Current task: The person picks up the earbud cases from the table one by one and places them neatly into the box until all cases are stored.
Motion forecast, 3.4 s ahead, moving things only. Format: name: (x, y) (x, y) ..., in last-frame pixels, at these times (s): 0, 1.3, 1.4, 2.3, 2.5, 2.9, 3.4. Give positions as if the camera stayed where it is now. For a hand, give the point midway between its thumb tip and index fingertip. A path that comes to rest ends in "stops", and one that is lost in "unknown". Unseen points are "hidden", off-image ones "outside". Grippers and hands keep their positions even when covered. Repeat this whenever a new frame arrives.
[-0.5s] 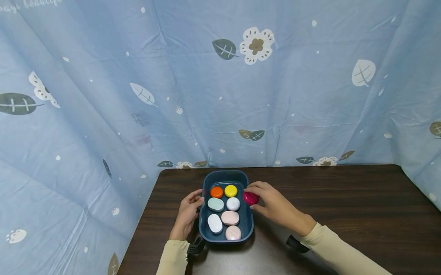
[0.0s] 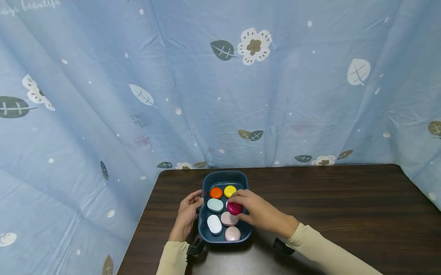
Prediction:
magenta earbud case: (234, 207) (216, 224) (214, 225) (214, 235) stops
right hand: (231, 213) (211, 230) (210, 231) (210, 237) (212, 236) (230, 222) (268, 207)

